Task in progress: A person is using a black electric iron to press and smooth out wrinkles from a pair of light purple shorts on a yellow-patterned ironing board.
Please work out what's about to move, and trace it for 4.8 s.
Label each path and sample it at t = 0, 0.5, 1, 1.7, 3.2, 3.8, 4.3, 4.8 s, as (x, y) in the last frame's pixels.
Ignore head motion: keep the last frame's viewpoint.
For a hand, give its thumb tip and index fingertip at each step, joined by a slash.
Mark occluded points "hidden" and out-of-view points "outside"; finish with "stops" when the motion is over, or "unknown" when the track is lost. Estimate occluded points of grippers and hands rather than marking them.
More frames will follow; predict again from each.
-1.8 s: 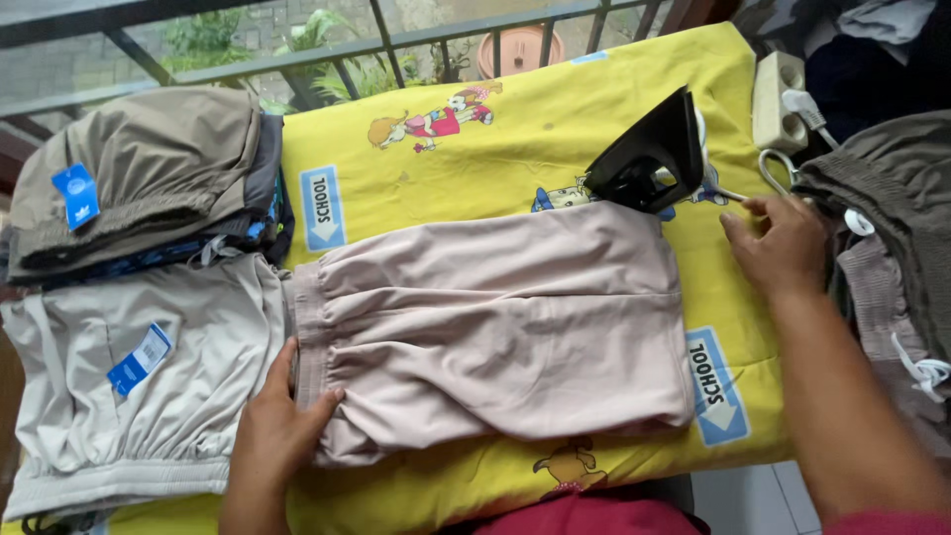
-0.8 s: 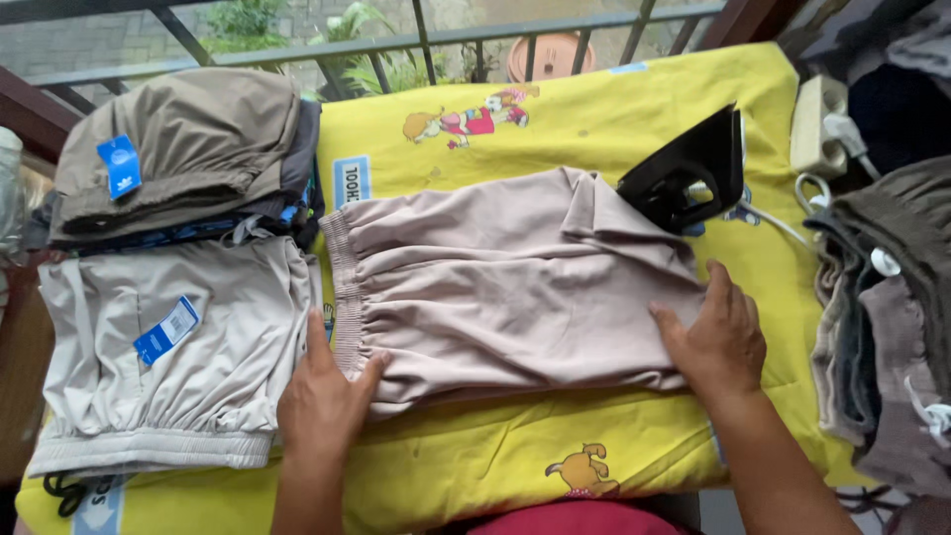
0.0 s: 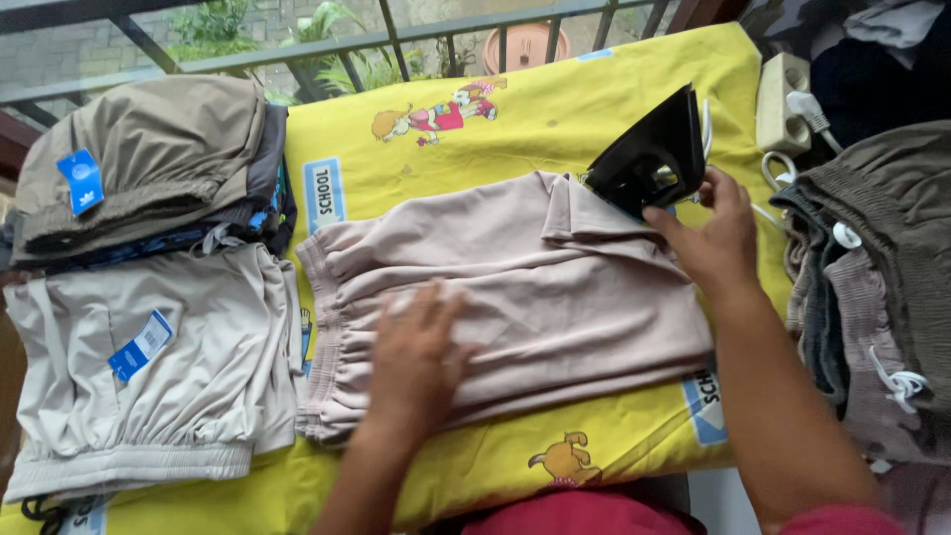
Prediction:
light purple shorts: (508, 305) (487, 305) (483, 301) (492, 301) (497, 300) (488, 292) stops
black electric iron: (654, 158) (656, 177) (653, 284) (632, 218) (641, 316) (564, 321) (495, 336) (458, 373)
left hand: (475, 346)/(463, 293) (555, 378)/(559, 363) (558, 381)/(553, 386) (649, 355)/(630, 351) (429, 421)/(444, 421) (532, 404)/(474, 332) (527, 408)/(430, 338) (493, 418)/(380, 369)
right hand: (651, 212)/(699, 174) (649, 157)/(692, 134) (643, 252)/(692, 248) (604, 188)/(638, 175) (622, 307)/(651, 289) (556, 323)/(572, 298) (497, 350)/(521, 321) (461, 382)/(486, 353)

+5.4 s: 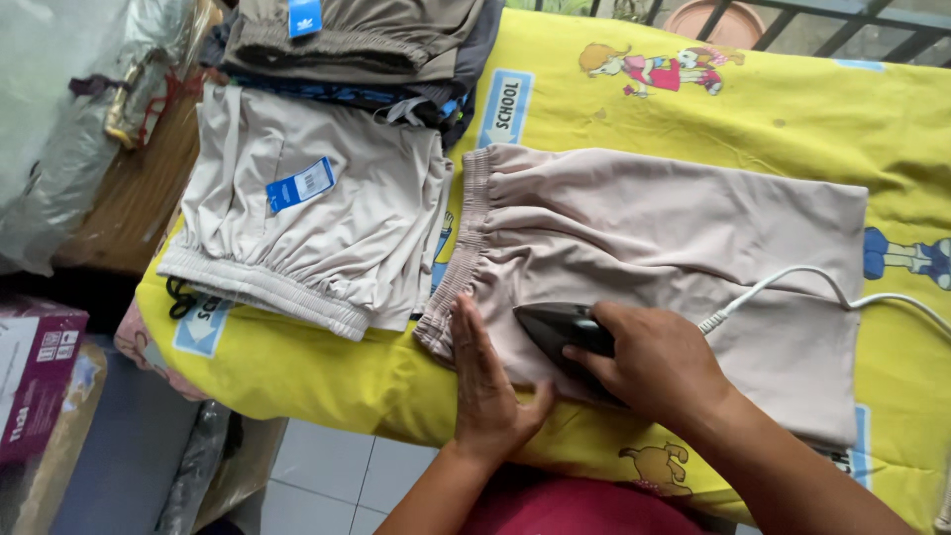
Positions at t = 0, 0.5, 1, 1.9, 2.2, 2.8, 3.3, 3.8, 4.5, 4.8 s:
light purple shorts: (654, 282) (661, 285) (638, 278) (639, 288) (629, 285) (642, 290) (641, 282) (637, 288) (631, 285) (640, 287)
black electric iron: (582, 346) (502, 323) (701, 365) (824, 248) (725, 266) (668, 248) (632, 201) (542, 211) (562, 207) (498, 208)
left hand: (548, 377)/(471, 311) (486, 395)/(427, 341) (655, 377)/(644, 299) (707, 420)/(736, 369) (709, 423)/(741, 369) (624, 355)/(602, 265) (616, 363)/(582, 271) (595, 363)/(534, 276) (566, 353)/(512, 271) (547, 353)/(478, 275)
right hand: (570, 356)/(602, 337) (486, 333)/(517, 310) (689, 366)/(726, 359) (806, 229)/(851, 196) (717, 277)/(732, 240) (657, 254)/(679, 231) (610, 190)/(646, 178) (525, 214)/(556, 184) (546, 197)/(589, 182) (474, 195)/(507, 173)

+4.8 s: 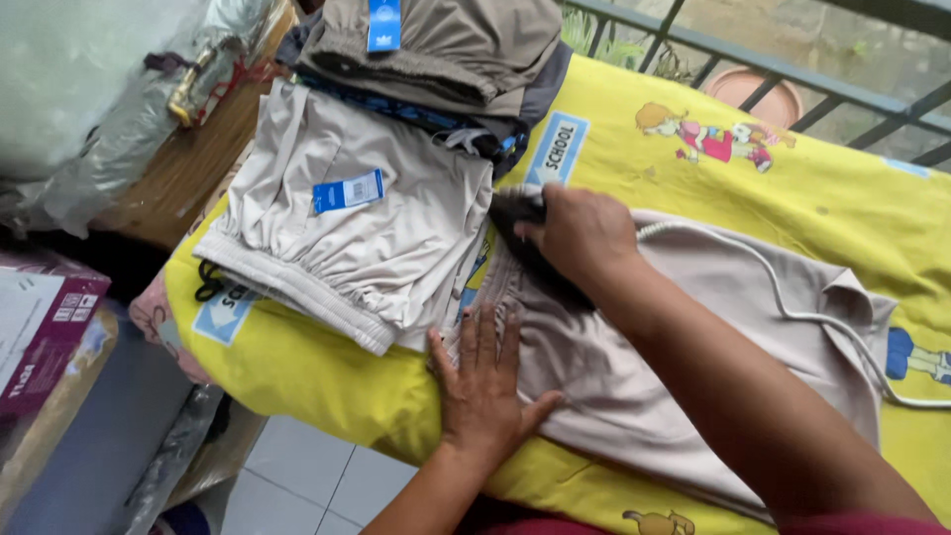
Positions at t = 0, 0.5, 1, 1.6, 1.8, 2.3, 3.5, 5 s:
black electric iron: (541, 245) (551, 309) (510, 367) (792, 421) (742, 358) (868, 379) (950, 467) (716, 434)
left hand: (566, 397)/(513, 310) (457, 388)/(402, 317) (468, 375)/(460, 303) (609, 414)/(593, 329) (608, 413)/(595, 329) (601, 410)/(593, 327) (655, 262)/(657, 253) (584, 453)/(602, 443)
right hand: (520, 229)/(555, 213) (519, 270)/(552, 257) (489, 362)/(518, 340) (793, 397)/(842, 425) (732, 331)/(774, 342) (873, 327)/(913, 351) outside (695, 432)/(737, 428)

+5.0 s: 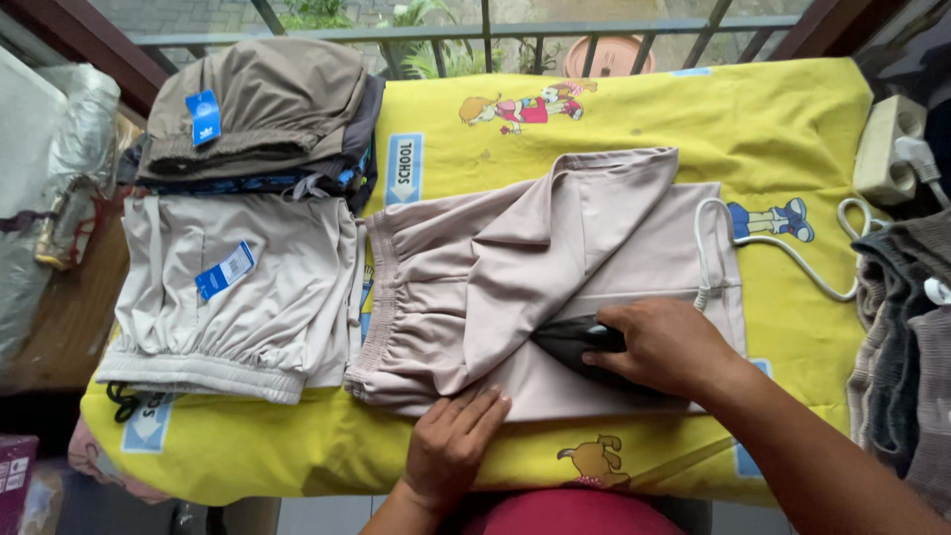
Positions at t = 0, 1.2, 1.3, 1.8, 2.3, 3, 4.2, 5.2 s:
light purple shorts: (550, 290) (531, 308) (523, 311) (538, 294) (546, 292) (555, 292) (546, 312) (537, 308)
black electric iron: (606, 354) (455, 394) (443, 393) (552, 395) (692, 293) (710, 234) (603, 247) (535, 234)
left hand: (495, 416)/(509, 401) (380, 416)/(381, 389) (353, 420)/(365, 392) (539, 409)/(529, 350) (577, 431)/(573, 359) (522, 212)/(514, 211) (480, 316)/(471, 290) (407, 252)/(425, 236)
right hand: (587, 359)/(621, 341) (459, 414)/(482, 389) (445, 414)/(463, 387) (540, 403)/(535, 368) (672, 255)/(717, 259) (694, 188)/(724, 226) (582, 234)/(615, 223) (514, 224)/(537, 207)

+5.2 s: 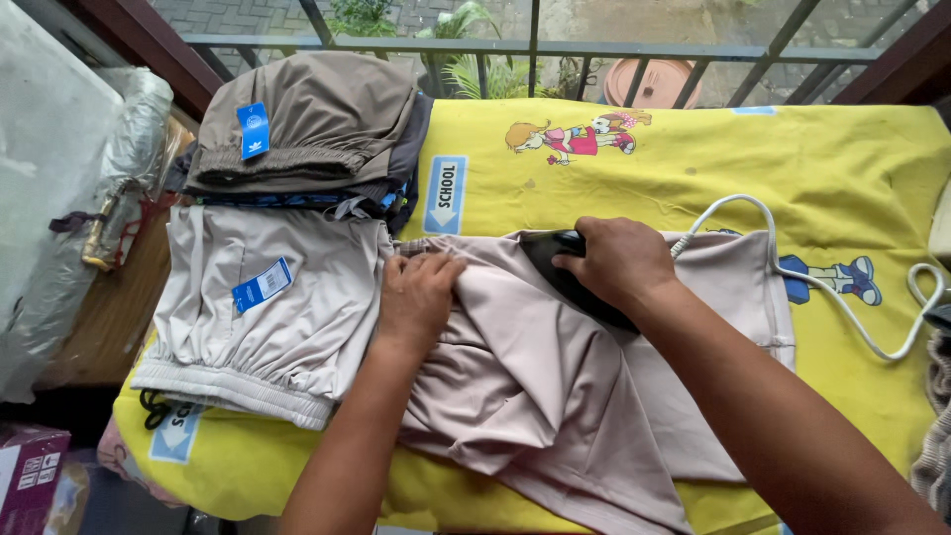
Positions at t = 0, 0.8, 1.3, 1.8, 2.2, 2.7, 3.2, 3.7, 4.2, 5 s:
light purple shorts: (580, 357) (585, 361) (581, 365) (578, 359) (592, 368) (594, 355) (588, 355) (582, 349) (585, 335) (602, 293)
black electric iron: (580, 273) (480, 251) (710, 288) (806, 296) (889, 203) (914, 233) stops
left hand: (446, 281)/(466, 265) (447, 293)/(447, 271) (456, 296)/(456, 271) (466, 299)/(452, 269) (553, 477)/(515, 417) (641, 402)/(651, 406) (492, 301)/(495, 259) (439, 258)/(441, 247) (412, 244)/(423, 221) (411, 386)/(434, 363)
right hand: (560, 264)/(584, 246) (460, 246)/(477, 224) (687, 259)/(725, 258) (787, 257)/(834, 260) (916, 207)/(923, 213) (679, 381)/(667, 347) (742, 250)/(764, 199) (719, 265)/(721, 237) (781, 233)/(756, 217) (822, 375)/(786, 360)

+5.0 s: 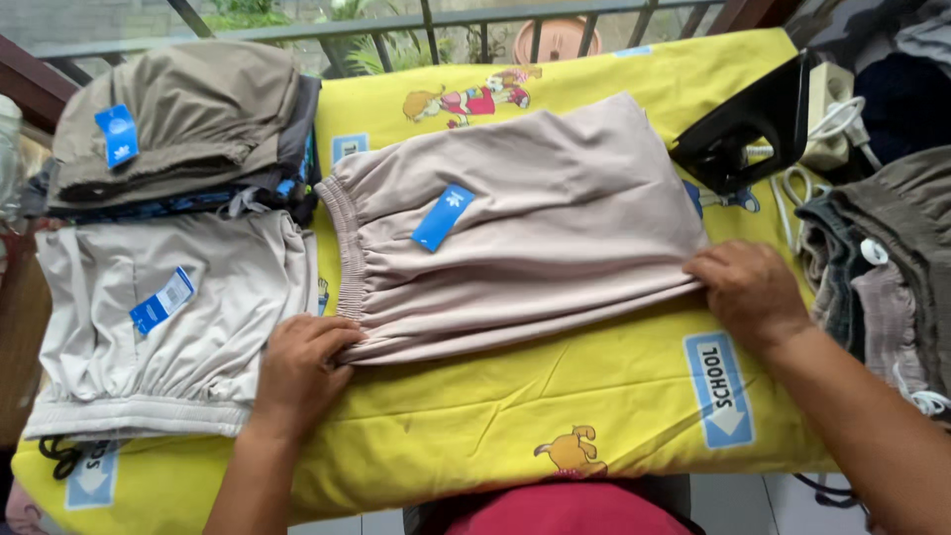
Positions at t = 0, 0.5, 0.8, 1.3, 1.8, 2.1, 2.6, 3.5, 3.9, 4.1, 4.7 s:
light purple shorts: (513, 238) (515, 253) (514, 254) (512, 255) (514, 255) (507, 259) (511, 264) (500, 259) (508, 258) stops
black electric iron: (750, 131) (750, 131) (750, 131) (750, 131) (750, 131) (750, 131) (751, 128) (654, 266) (611, 281) (528, 272) (452, 280)
left hand: (341, 365)/(360, 337) (403, 397)/(392, 368) (407, 358)/(410, 355) (468, 341)/(463, 339) (503, 356)/(484, 303) (503, 358)/(487, 306) (529, 361)/(532, 353) (531, 371)/(532, 360) (522, 381)/(519, 340) (515, 403)/(475, 329) (517, 412)/(472, 333)
right hand: (716, 277)/(686, 270) (712, 324)/(686, 297) (717, 315)/(711, 305) (678, 288)/(662, 277) (488, 261)/(491, 255) (570, 151)/(596, 97) (738, 172)/(799, 154) (642, 234)/(675, 224) (600, 273)/(616, 247) (515, 263)/(545, 244) (439, 271)/(465, 252)

